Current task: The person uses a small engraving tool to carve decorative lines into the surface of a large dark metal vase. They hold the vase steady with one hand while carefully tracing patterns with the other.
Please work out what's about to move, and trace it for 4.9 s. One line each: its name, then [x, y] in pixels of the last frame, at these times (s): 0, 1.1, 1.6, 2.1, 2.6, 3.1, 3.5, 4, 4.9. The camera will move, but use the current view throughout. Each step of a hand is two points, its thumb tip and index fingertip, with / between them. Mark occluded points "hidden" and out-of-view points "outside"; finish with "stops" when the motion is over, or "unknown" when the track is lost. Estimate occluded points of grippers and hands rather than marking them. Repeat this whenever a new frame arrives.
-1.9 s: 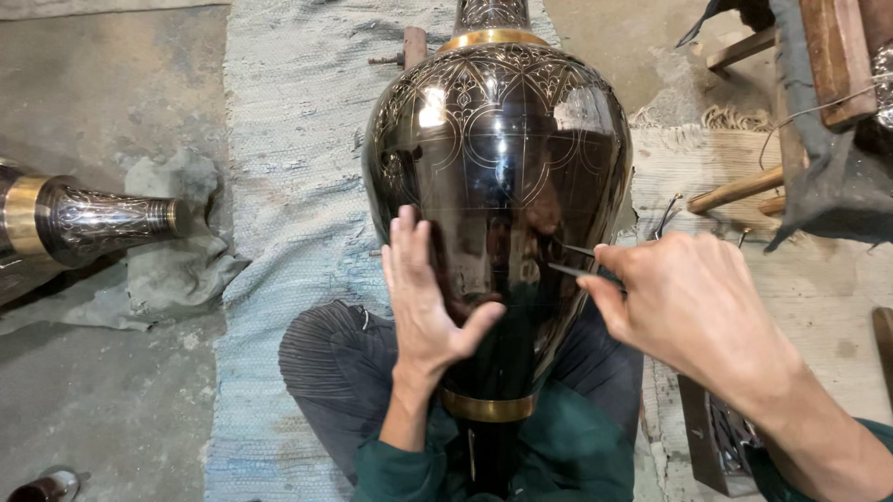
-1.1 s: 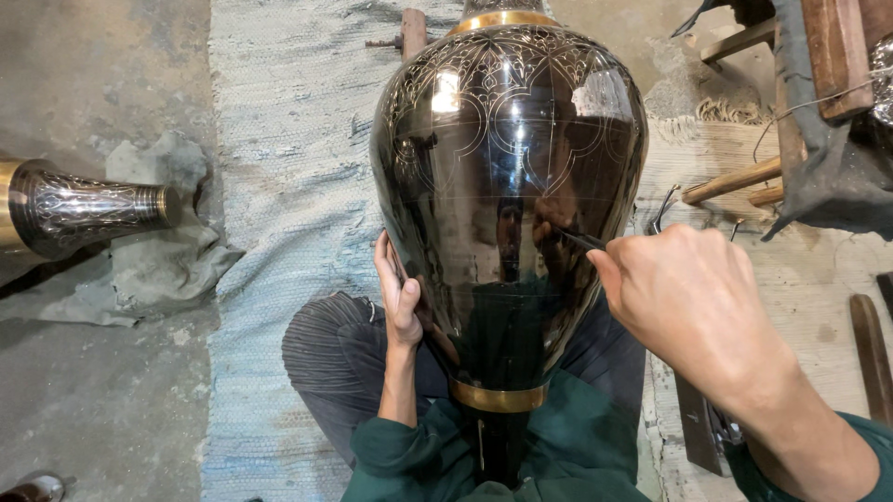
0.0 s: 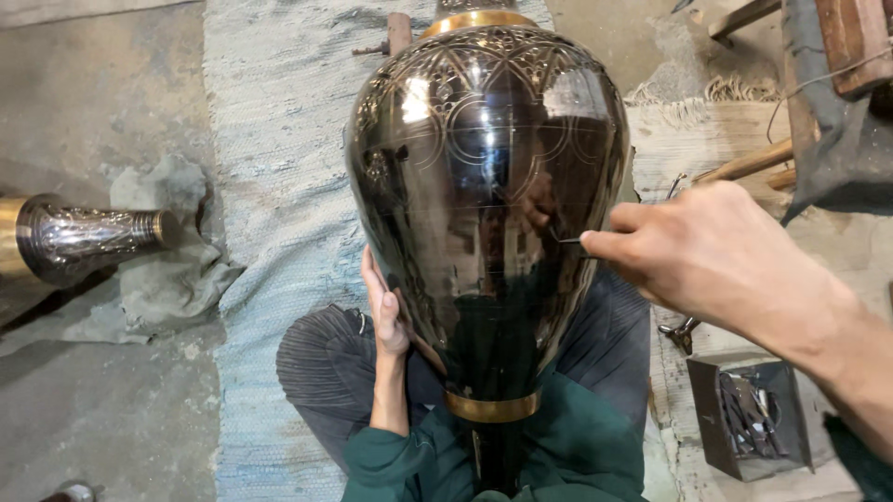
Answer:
large dark engraved metal vase: [490, 215] [484, 216] [480, 227] [475, 230] [490, 214] stops
two-pronged metal engraving divider: [576, 241] [562, 241] [620, 158] [637, 142] [627, 290] [605, 293] [604, 293] [605, 294] [592, 295]
left hand: [389, 295]/[368, 240] [389, 293]/[363, 240] [377, 290]/[345, 228] [346, 259]/[375, 243] [509, 289]/[424, 226] [552, 280]/[470, 197] stops
right hand: [628, 248]/[589, 239] [616, 228]/[574, 231] [610, 151]/[587, 162] [621, 138]/[612, 128] [603, 297]/[620, 242] [592, 305]/[601, 265] [592, 309]/[599, 267] [593, 308]/[601, 268] [605, 301]/[607, 274]

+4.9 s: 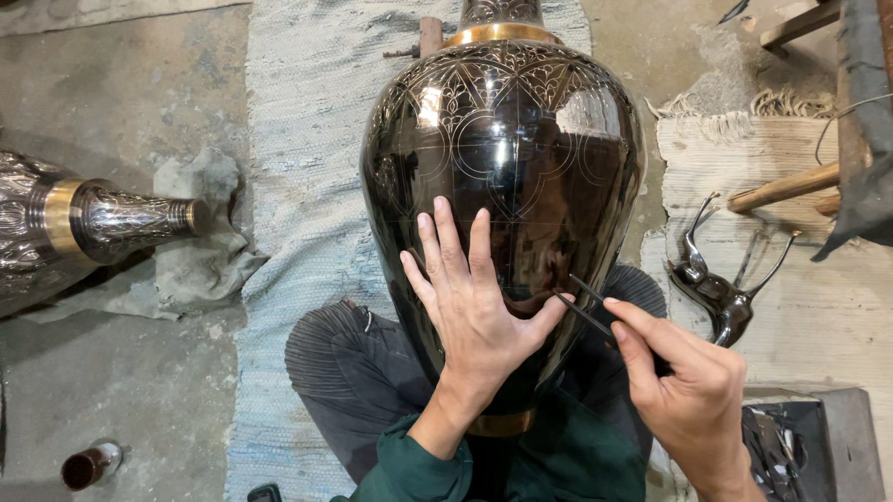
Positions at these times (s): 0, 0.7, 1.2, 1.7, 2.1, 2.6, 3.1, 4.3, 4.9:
two-pronged metal engraving divider: [603, 315] [612, 320] [604, 298] [599, 294] [594, 296] [571, 275] [559, 264] [584, 264] [572, 260]
left hand: [565, 297]/[477, 208] [566, 296]/[475, 207] [567, 296]/[477, 207] [567, 296]/[474, 207] [561, 295]/[469, 210] [454, 293]/[373, 226] [397, 270]/[407, 237] [385, 277]/[397, 242] [380, 279]/[395, 252]
right hand: [617, 323]/[620, 294] [602, 335]/[615, 292] [599, 319]/[599, 274] [587, 312]/[592, 264] [585, 323]/[588, 267] [581, 297]/[582, 258] [574, 277]/[583, 278] [635, 283]/[593, 258] [603, 258]/[585, 246]

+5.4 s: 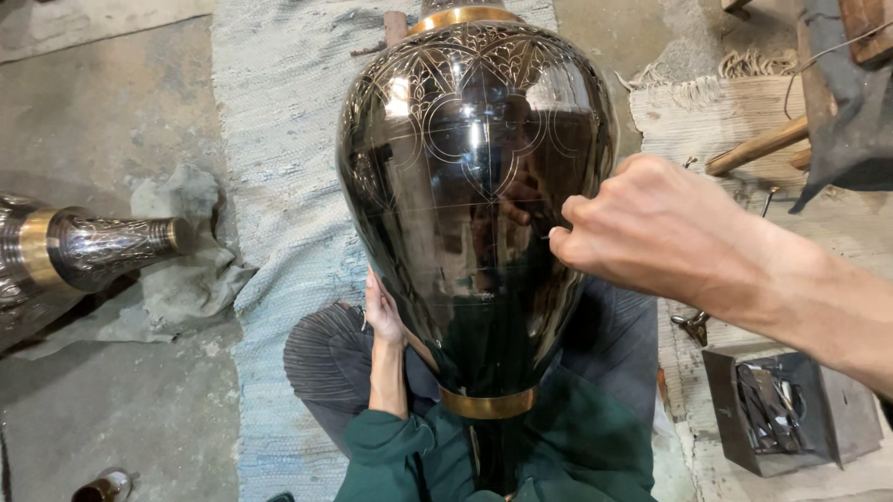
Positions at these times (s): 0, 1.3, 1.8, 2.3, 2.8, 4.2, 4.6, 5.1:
two-pronged metal engraving divider: [548, 237] [621, 124] [631, 112] [637, 279] [604, 292] [594, 285] [583, 271] [570, 270]
left hand: [368, 277]/[382, 247] [382, 278]/[361, 230] [362, 262]/[390, 242] [457, 284]/[373, 238] [552, 280]/[460, 194] [548, 283]/[456, 198] [549, 280]/[453, 199] [544, 276]/[450, 200]
right hand: [593, 221]/[589, 220] [615, 124]/[593, 140] [619, 116]/[611, 114] [612, 288]/[633, 229] [598, 301]/[609, 266] [587, 302]/[590, 258] [576, 290]/[582, 248] [567, 295]/[571, 244]

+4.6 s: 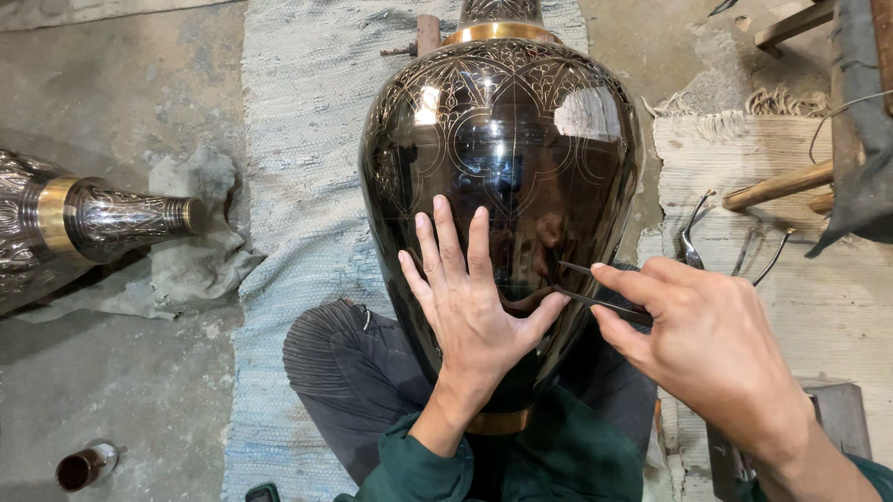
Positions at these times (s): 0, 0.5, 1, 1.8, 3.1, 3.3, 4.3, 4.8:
two-pronged metal engraving divider: [600, 293] [587, 290] [577, 262] [565, 265] [573, 256] [572, 254] [672, 175] [667, 152]
left hand: [563, 297]/[474, 206] [558, 293]/[471, 207] [433, 284]/[381, 225] [399, 275]/[405, 233] [381, 281]/[390, 247] [381, 281]/[389, 248] [393, 272]/[365, 223] [361, 261]/[392, 242]
right hand: [591, 311]/[602, 269] [582, 315]/[590, 264] [590, 281]/[601, 272] [579, 281]/[603, 296] [612, 245]/[590, 243] [614, 242]/[598, 240] [654, 187]/[645, 170] [654, 168]/[636, 173]

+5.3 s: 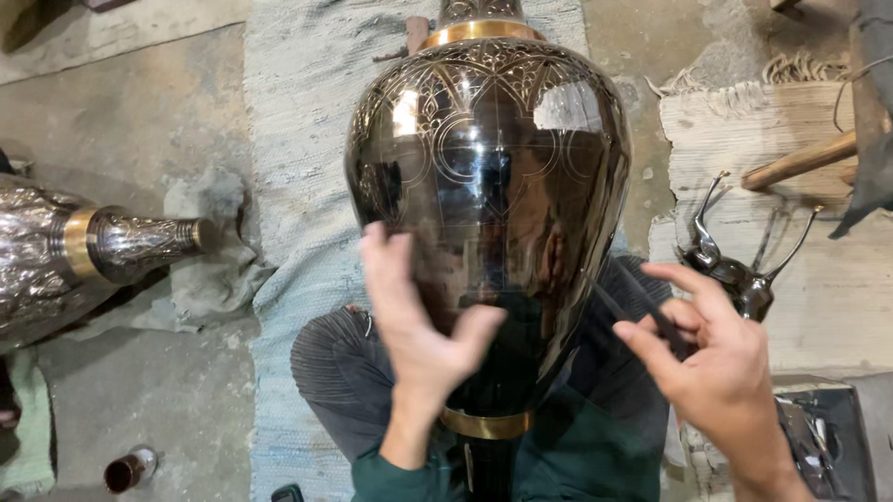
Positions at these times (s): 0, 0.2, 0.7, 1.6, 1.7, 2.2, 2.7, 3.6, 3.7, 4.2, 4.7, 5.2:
two-pronged metal engraving divider: [647, 312] [617, 313] [613, 315] [608, 314] [611, 316] [608, 318] [591, 296] [565, 276] [563, 273] [554, 269] [558, 270] [560, 261]
left hand: [485, 312]/[398, 246] [559, 300]/[479, 203] [556, 301]/[470, 211] [555, 299]/[466, 213] [553, 299]/[467, 215] [552, 300]/[463, 216] [551, 299]/[459, 220] [495, 306]/[389, 237] [463, 302]/[374, 239] [398, 291]/[386, 239] [388, 296]/[379, 241] [374, 300]/[376, 254]
right hand: [625, 326]/[646, 277] [604, 330]/[618, 292] [598, 330]/[613, 292] [610, 320]/[617, 291] [601, 331]/[614, 294] [598, 330]/[608, 289] [579, 316]/[587, 279] [567, 292]/[598, 301] [572, 286]/[594, 289] [570, 282]/[585, 289] [569, 288]/[585, 274] [603, 244]/[572, 240]

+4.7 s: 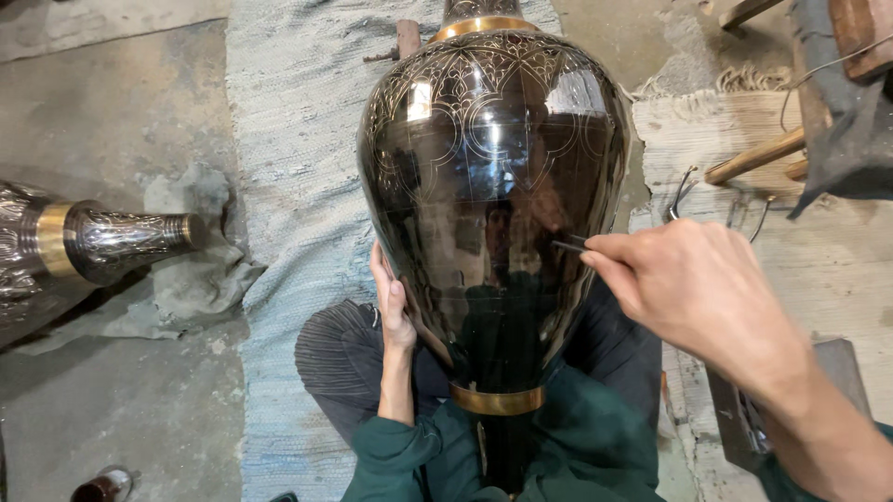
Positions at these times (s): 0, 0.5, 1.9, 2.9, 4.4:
large dark engraved metal vase: [495, 215] [478, 220] [486, 220] [482, 230] [509, 212]
two-pronged metal engraving divider: [572, 245] [568, 241] [691, 215] [658, 200] [608, 287]
left hand: [396, 284]/[378, 235] [375, 293]/[371, 250] [385, 288]/[357, 242] [362, 262]/[383, 240] [561, 281]/[474, 196]
right hand: [585, 260]/[595, 250] [608, 223]/[578, 222] [641, 257]/[621, 192] [632, 211]/[633, 184] [599, 303]/[605, 261]

